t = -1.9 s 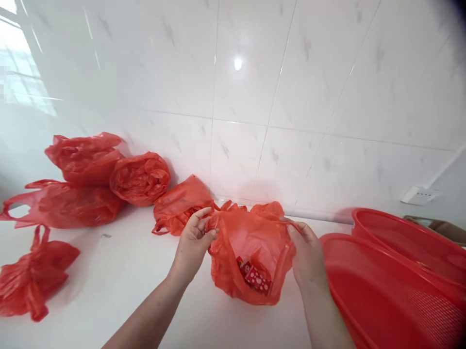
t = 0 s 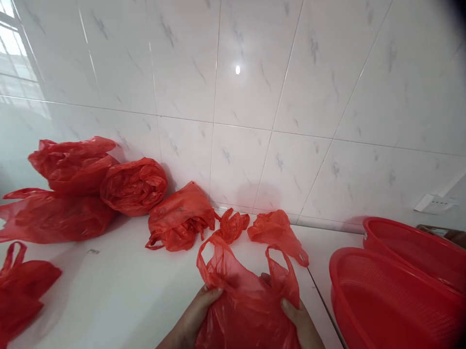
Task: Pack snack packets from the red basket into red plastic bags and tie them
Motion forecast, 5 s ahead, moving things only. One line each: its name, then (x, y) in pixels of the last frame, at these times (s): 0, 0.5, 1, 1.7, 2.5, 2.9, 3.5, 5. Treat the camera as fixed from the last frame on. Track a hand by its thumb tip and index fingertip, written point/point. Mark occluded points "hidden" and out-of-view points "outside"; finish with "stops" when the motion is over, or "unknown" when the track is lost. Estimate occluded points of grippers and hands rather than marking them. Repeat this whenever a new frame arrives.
red plastic bag: (248, 310) (240, 310) (237, 304) (238, 292) (234, 303) (239, 302) (243, 289) (70, 274)
left hand: (225, 285)/(231, 284) (228, 288)/(234, 292) unknown
right hand: (285, 297)/(272, 281) (286, 291)/(271, 326) (241, 284)/(236, 292) (259, 262)/(243, 273) (247, 272)/(241, 269) (258, 268)/(254, 262) (279, 271)/(273, 265) (225, 265)/(228, 243)

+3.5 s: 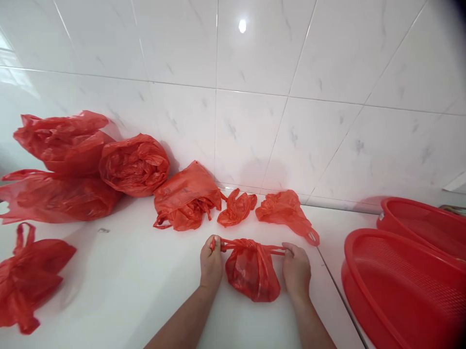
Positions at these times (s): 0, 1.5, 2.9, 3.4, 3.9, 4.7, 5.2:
red plastic bag: (252, 269) (78, 257) stops
red plastic bag: (237, 207) (237, 207) (252, 251) (255, 251) (253, 253) (259, 257) (265, 266)
left hand: (218, 236)/(222, 251) (182, 242)/(176, 224) (227, 244)/(225, 246) (244, 281)/(255, 281) (233, 253)/(229, 243) (250, 276)/(252, 263) (244, 275)/(255, 271)
right hand: (288, 251)/(281, 245) (232, 244)/(235, 224) (284, 251)/(284, 248) (272, 254)/(262, 255) (290, 252)/(287, 249) (265, 269)/(255, 260) (260, 276)/(256, 253)

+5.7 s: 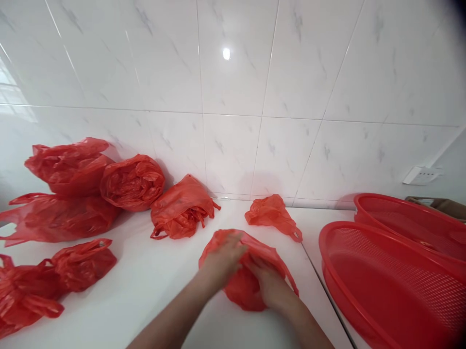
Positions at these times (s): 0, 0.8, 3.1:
red plastic bag: (248, 269) (243, 264) (239, 254)
left hand: (236, 268)/(249, 255) (241, 282)/(244, 262) (232, 268)/(235, 251)
right hand: (261, 289)/(248, 263) (268, 254)/(264, 243) (404, 213)/(394, 210)

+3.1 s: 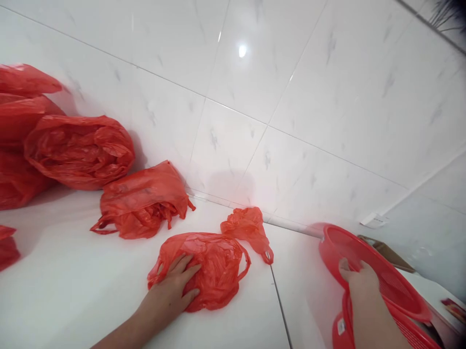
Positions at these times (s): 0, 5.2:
red plastic bag: (204, 269) (205, 290)
left hand: (192, 287)/(200, 265) (170, 281)/(164, 251)
right hand: (366, 255)/(358, 250) (306, 300)/(301, 293)

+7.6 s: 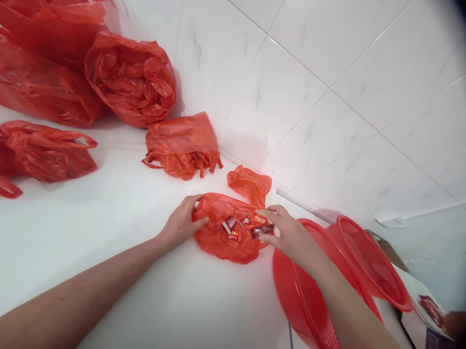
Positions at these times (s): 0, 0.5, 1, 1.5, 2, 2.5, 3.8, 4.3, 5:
red perforated plastic basket: (320, 291) (329, 287) (339, 292) (333, 287) stops
handful of small snack packets: (261, 230) (241, 235) (241, 235) (241, 236) (241, 237) (240, 239) hidden (239, 234) (240, 237)
left hand: (206, 217)/(204, 197) (206, 217)/(204, 198) (206, 217)/(204, 198) (205, 217)/(204, 198) (201, 215)/(201, 195) (226, 234)/(235, 225) (218, 229)/(229, 213) (219, 228)/(231, 219) (222, 236)/(233, 235)
right hand: (266, 232)/(259, 218) (279, 298)/(278, 263) (307, 292)/(312, 271) (232, 239)/(229, 226) (235, 241)/(229, 232) (237, 243)/(243, 227) (241, 219)/(238, 218) (241, 226)/(239, 227) (251, 227)/(247, 224)

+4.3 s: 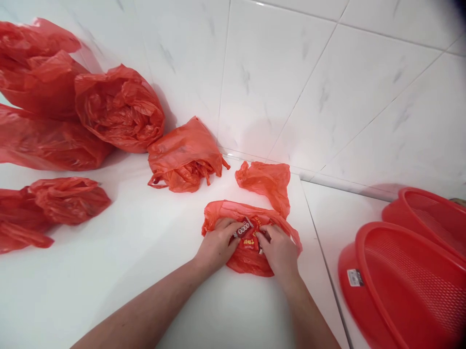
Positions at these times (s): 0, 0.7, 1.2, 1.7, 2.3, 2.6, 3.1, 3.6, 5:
left hand: (236, 239)/(247, 226) (240, 248)/(252, 244) (243, 247)/(250, 248) (238, 236)/(245, 233) (236, 239)/(241, 240) (237, 240)/(246, 237) (239, 240)/(251, 231) (239, 238)/(249, 234) (239, 244)/(246, 242)
right hand: (262, 231)/(260, 233) (273, 230)/(270, 227) (273, 234)/(269, 229) (273, 257)/(264, 250) stops

